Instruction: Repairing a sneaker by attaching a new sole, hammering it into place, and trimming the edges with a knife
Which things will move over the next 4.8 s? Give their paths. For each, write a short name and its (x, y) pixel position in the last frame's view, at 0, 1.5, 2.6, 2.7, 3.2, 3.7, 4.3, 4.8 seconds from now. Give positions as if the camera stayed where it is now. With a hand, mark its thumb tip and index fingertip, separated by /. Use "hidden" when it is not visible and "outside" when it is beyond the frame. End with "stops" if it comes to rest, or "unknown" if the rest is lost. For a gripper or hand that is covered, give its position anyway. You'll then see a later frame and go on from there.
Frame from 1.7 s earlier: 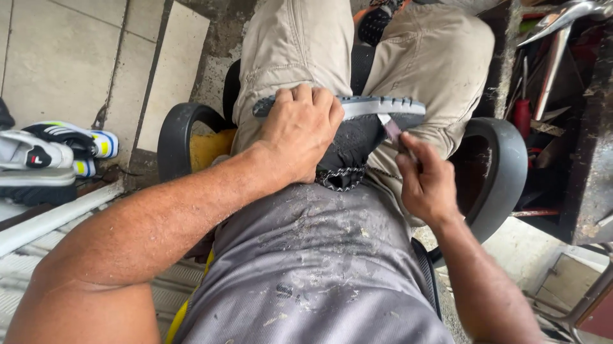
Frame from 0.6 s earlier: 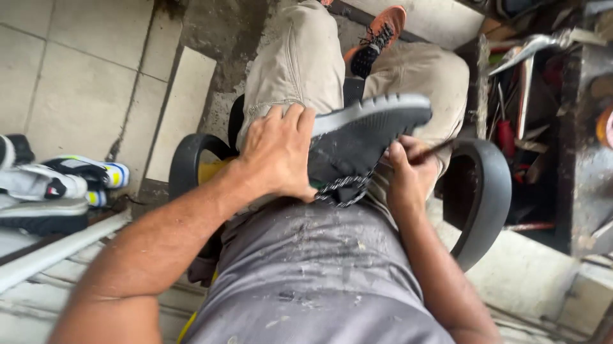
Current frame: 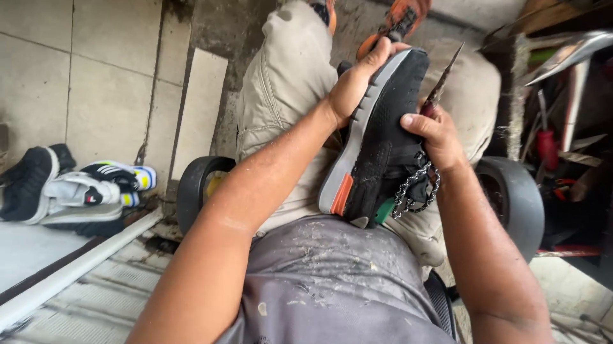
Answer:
black sneaker with gray sole: (378, 139) (382, 143) (374, 168) (376, 165) (381, 152) (359, 146) (366, 145) (364, 149)
knife with dark red handle: (439, 88) (463, 108) (533, 49) (563, 19) outside (465, 81) outside outside
left hand: (383, 40)/(414, 50) (438, 91)/(428, 47) (455, 125)/(444, 100) (459, 129)/(440, 99) (453, 119)/(455, 77) (399, 121)/(418, 61) (415, 122)/(422, 74) (419, 122)/(424, 74)
right hand: (406, 120)/(398, 106) (451, 106)/(449, 96) (481, 64)/(500, 68) (530, 35)/(531, 46) (586, 51)/(591, 58) (410, 115)/(419, 76) outside outside/(510, 11)

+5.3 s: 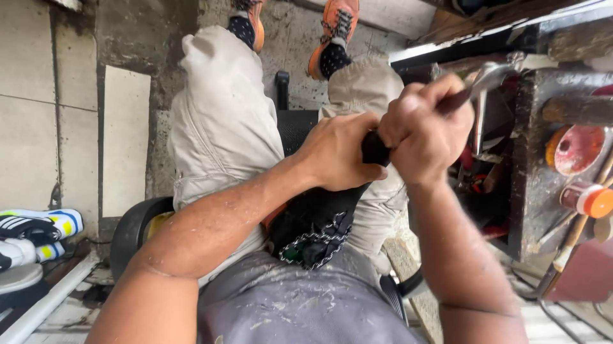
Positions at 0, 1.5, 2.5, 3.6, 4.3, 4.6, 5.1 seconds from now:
black sneaker with gray sole: (321, 205) (310, 184) (312, 169) (322, 165) (304, 162) (263, 142) (290, 177)
knife with dark red handle: (455, 100) (459, 63) (436, 92) hidden hidden hidden hidden
steel cobbler's hammer: (482, 91) (482, 91) (482, 91) (493, 196) (425, 305) (447, 307) (541, 180)
left hand: (382, 173)/(377, 136) (323, 150)/(332, 105) (326, 130)/(330, 92) (300, 162)/(307, 105) (264, 182)/(254, 119) (237, 172)/(238, 127) (290, 216)/(247, 170)
right hand: (409, 104)/(424, 115) (477, 56)/(443, 82) (409, 98)/(445, 76) (497, 166)/(498, 178) (403, 244)/(414, 253) (401, 261)/(419, 232) (480, 131)/(494, 109)

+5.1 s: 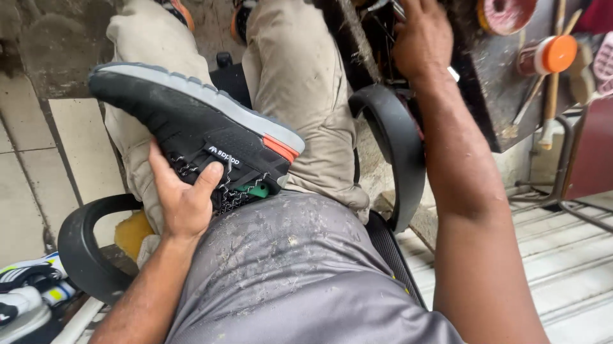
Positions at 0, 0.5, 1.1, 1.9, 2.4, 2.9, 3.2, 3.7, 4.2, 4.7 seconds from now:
black sneaker with gray sole: (203, 129) (217, 137) (207, 122) (198, 110) (261, 107) (264, 102) (263, 109) (266, 109) stops
knife with dark red handle: hidden hidden (348, 152) (278, 121) (300, 107) (291, 97) (295, 101) (306, 111) (302, 113) (294, 108)
steel cobbler's hammer: (407, 14) (396, 21) stops
left hand: (215, 168)/(156, 135) (202, 175)/(240, 107) (213, 164)/(201, 77) (235, 142)/(233, 62) (282, 133)/(245, 73) (286, 134)/(244, 70) (283, 133)/(245, 73) (277, 132)/(252, 80) (277, 132)/(249, 81) (285, 134)/(252, 80)
right hand: (402, 31)/outside (411, 127)/(411, 109) (362, 175)/(355, 148) (288, 144)/(280, 118) (316, 131)/(304, 112) (306, 117)/(297, 98) (308, 118)/(299, 98) (316, 133)/(308, 117) (309, 130)/(305, 110) (302, 134)/(296, 115)

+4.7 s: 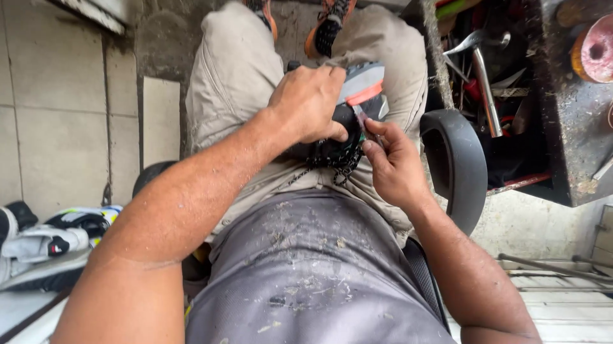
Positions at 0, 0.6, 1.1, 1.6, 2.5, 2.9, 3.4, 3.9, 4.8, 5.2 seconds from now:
black sneaker with gray sole: (337, 119) (313, 115) (323, 101) (322, 107) (321, 96) (317, 92) (315, 86) (320, 93) (309, 143) (344, 154)
knife with dark red handle: (364, 120) (397, 107) (380, 27) (357, 26) (363, 26) (368, 32) (365, 38) (349, 32) hidden hidden
steel cobbler's hammer: (479, 59) (479, 59) (479, 59) (479, 59) (479, 59) (479, 59) (479, 59) (479, 59) (476, 69) (535, 79)
left hand: (348, 143)/(332, 88) (330, 128)/(309, 73) (288, 28)/(299, 26) (305, 52)/(294, 39) (311, 81)/(292, 26) (291, 38)/(297, 29) (310, 52)/(310, 47) (317, 54)/(316, 52) (314, 95)/(342, 105) (371, 200)/(351, 105)
right hand: (366, 146)/(364, 128) (357, 106)/(374, 99) (338, 59)/(363, 42) (325, 59)/(347, 41) (331, 56)/(355, 44) (328, 58)/(357, 47) (320, 65)/(354, 51) (342, 42)/(361, 40) (473, 96)/(487, 81) (526, 132)/(542, 105)

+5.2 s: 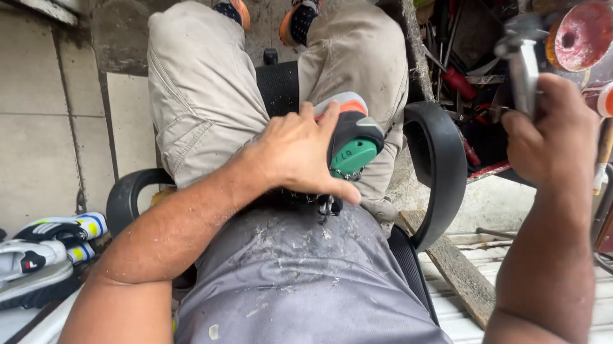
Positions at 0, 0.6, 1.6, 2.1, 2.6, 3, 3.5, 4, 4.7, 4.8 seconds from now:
black sneaker with gray sole: (330, 153) (301, 139) (295, 126) (291, 128) (292, 127) (291, 119) (292, 125) (281, 150) stops
steel cobbler's hammer: (522, 67) (507, 229) (356, 228) (348, 229) (371, 179) (371, 143) (387, 158) (384, 189) (340, 196) (349, 194)
left hand: (361, 200)/(334, 100) (307, 185)/(357, 170) (322, 186)/(316, 157) (319, 183)/(310, 160) (316, 188)/(307, 163) (317, 188)/(308, 162) (295, 180)/(244, 139) (256, 172)/(251, 106) (298, 176)/(288, 115) (304, 183)/(283, 114)
right hand: (512, 121)/(528, 92) (481, 228)/(491, 199) (333, 217)/(338, 205) (325, 211)/(332, 202) (341, 181)/(344, 168) (333, 152)/(339, 137) (353, 154)/(360, 139) (359, 185)/(359, 165) (314, 185)/(322, 175) (320, 183)/(327, 172)

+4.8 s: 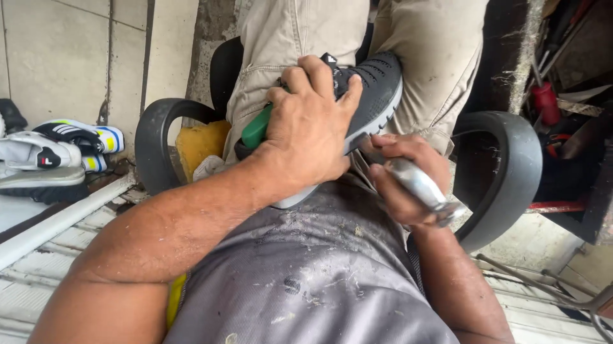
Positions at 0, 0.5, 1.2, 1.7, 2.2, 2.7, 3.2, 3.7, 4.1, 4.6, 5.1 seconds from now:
black sneaker with gray sole: (340, 113) (339, 116) (384, 98) (358, 109) (404, 82) (390, 73) (389, 70) (389, 79) (386, 83) (404, 79) (397, 74)
steel cobbler's hammer: (414, 183) (456, 134) (513, 178) (516, 211) (541, 110) (536, 104) (535, 115) (584, 55) (584, 31) outside (563, 180)
left hand: (349, 157)/(353, 73) (348, 161)/(349, 75) (355, 155)/(390, 52) (409, 138)/(418, 52) (418, 118)/(455, 38) (416, 112)/(439, 37) (416, 114)/(443, 39) (414, 124)/(444, 43) (415, 144)/(448, 52) (436, 151)/(501, 62) (446, 92)/(479, 87)
right hand: (375, 163)/(386, 153) (412, 128)/(423, 114) (481, 183)/(471, 211) (471, 179)/(543, 157) (537, 111)/(538, 88) (494, 88)/(520, 67) (483, 105)/(503, 87) (543, 55)/(537, 48) (544, 48)/(522, 38) outside (520, 169)/(533, 146)

